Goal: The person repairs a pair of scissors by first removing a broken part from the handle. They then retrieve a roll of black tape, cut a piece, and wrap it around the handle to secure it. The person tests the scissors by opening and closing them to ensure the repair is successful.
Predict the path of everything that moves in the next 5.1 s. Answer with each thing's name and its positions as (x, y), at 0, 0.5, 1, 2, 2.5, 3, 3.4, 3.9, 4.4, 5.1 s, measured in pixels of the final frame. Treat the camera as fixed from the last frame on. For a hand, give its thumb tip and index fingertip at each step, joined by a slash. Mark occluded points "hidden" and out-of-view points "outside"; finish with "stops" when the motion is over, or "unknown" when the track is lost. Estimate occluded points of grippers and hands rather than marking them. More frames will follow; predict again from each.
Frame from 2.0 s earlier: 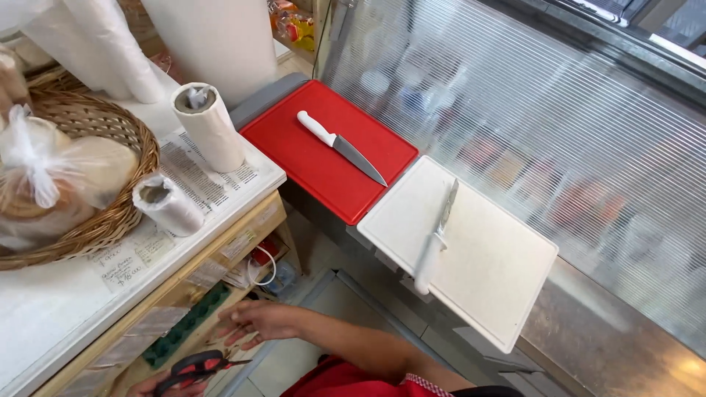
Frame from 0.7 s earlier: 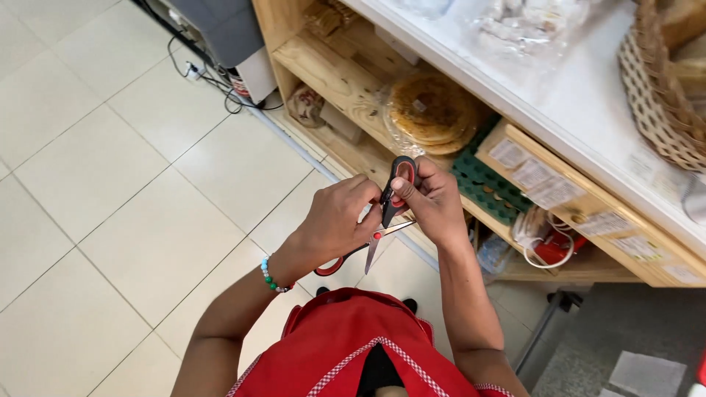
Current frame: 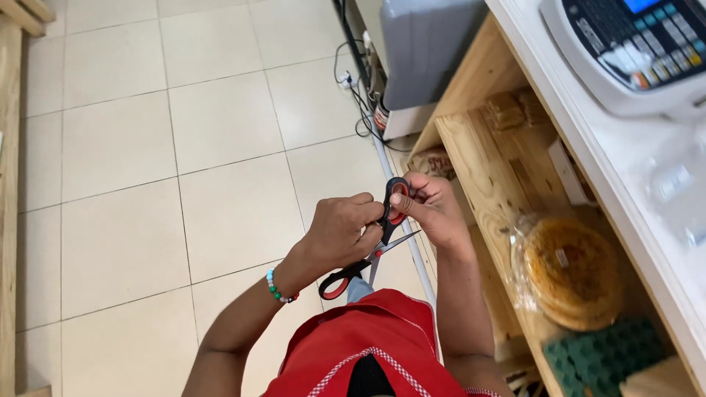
black and red handled scissors: (377, 249) (326, 34) outside outside outside outside outside outside outside outside
left hand: (372, 223)/(370, 230) (270, 26)/(309, 34) outside outside outside outside outside outside outside outside
right hand: (386, 197)/(392, 201) outside outside outside outside outside outside outside outside outside

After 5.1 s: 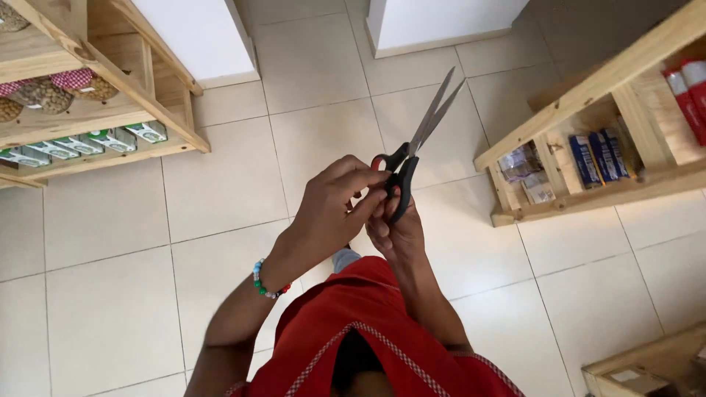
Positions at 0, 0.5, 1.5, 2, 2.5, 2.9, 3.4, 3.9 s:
black and red handled scissors: (411, 152) outside outside outside outside (264, 49) (235, 159) (249, 340)
left hand: (381, 193)/(388, 175) outside outside outside outside (253, 21)/(255, 25) (225, 124)/(222, 132) (275, 285)/(289, 289)
right hand: (394, 196)/(377, 212) outside outside outside outside (265, 38)/(266, 41) (241, 172)/(243, 155) (263, 332)/(271, 322)

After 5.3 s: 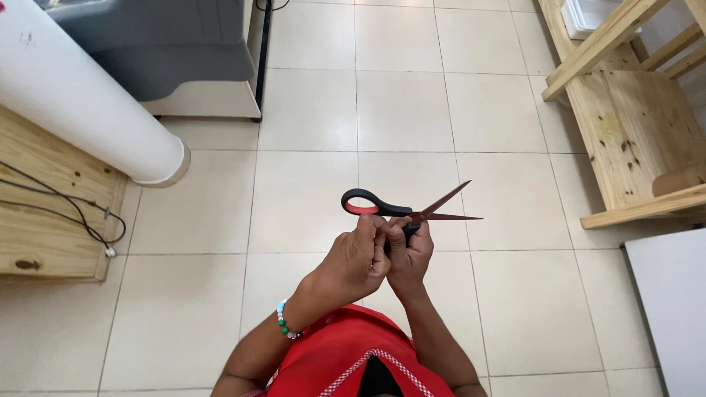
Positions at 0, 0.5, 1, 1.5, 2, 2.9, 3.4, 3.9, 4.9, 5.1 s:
black and red handled scissors: (416, 216) (406, 66) outside outside outside outside outside outside outside outside
left hand: (375, 251)/(387, 233) (374, 95)/(380, 74) outside outside outside outside outside outside outside outside
right hand: (395, 224)/(393, 229) (391, 78)/(390, 88) outside outside outside outside outside outside outside outside

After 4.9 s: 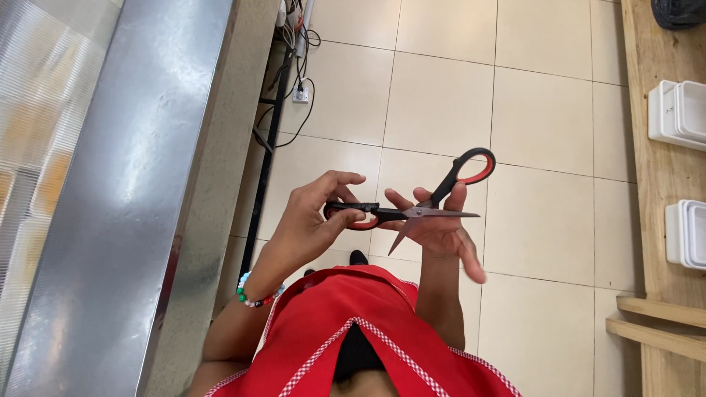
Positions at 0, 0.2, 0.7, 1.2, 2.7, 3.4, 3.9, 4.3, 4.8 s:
black and red handled scissors: (420, 212) (428, 204) (428, 220) (421, 228) (415, 234) (411, 244) (408, 251) stops
left hand: (362, 212)/(363, 179) (367, 213)/(368, 185) (360, 220)/(367, 207) (365, 213)/(367, 221) (352, 217)/(356, 210) (347, 182)/(349, 159) (379, 201)/(379, 208) (377, 199)/(379, 205) (380, 203)/(378, 212)
right hand: (487, 275)/(473, 184) (425, 210)/(446, 177) (374, 220)/(388, 215) (370, 218)/(386, 217) (367, 233)/(388, 232) (379, 223)/(394, 233) (383, 218)/(387, 229) stops

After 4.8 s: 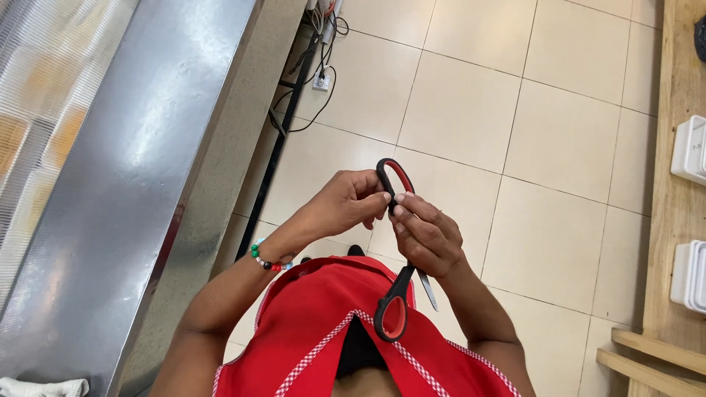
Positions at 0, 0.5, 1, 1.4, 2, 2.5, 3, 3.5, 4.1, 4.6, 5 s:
black and red handled scissors: (411, 254) (417, 258) (428, 255) (483, 215) (487, 218) (493, 219) (483, 218) (492, 218) (495, 227) (507, 225) (497, 252)
left hand: (388, 201)/(385, 210) (393, 200)/(393, 210) (401, 197)/(404, 208) (393, 199)/(401, 198) (403, 223)/(419, 232) (418, 218)/(430, 233) (393, 222)/(417, 224) (419, 222)/(418, 220) (417, 239)/(424, 227) (433, 222)/(439, 210) (443, 222)/(442, 232)
right hand: (390, 216)/(391, 226) (396, 218)/(398, 229) (413, 216)/(414, 229) (436, 208)/(455, 213) (436, 222)/(456, 222) (446, 219)/(466, 221) (435, 216)/(455, 221) (441, 217)/(459, 221) (442, 228)/(461, 232) (471, 203)/(485, 218) (459, 231)/(476, 242)

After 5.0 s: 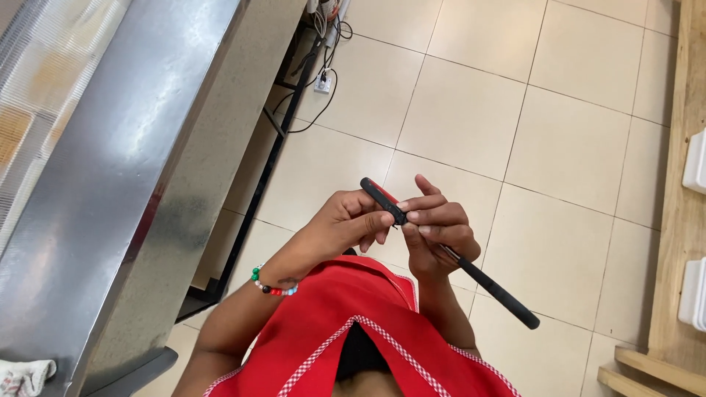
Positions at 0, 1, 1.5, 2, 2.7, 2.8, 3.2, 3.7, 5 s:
black and red handled scissors: (443, 248) (415, 195) (408, 200) (403, 205) (404, 189) (397, 186) (382, 203) (397, 210) (430, 227)
left hand: (393, 216)/(394, 227) (359, 202)/(363, 199) (365, 221)/(365, 223) (357, 213)/(358, 207) (355, 217)/(377, 218) (363, 234)/(382, 230) (379, 257)/(395, 254) (360, 234)/(350, 245) (365, 214)/(358, 215)
right hand: (403, 224)/(421, 236) (383, 203)/(397, 196) (377, 203)/(387, 197) (375, 201)/(374, 190) (382, 196)/(385, 178) (373, 198)/(378, 186) (382, 220)/(369, 209) (365, 245)/(368, 223) (373, 228)/(396, 224)

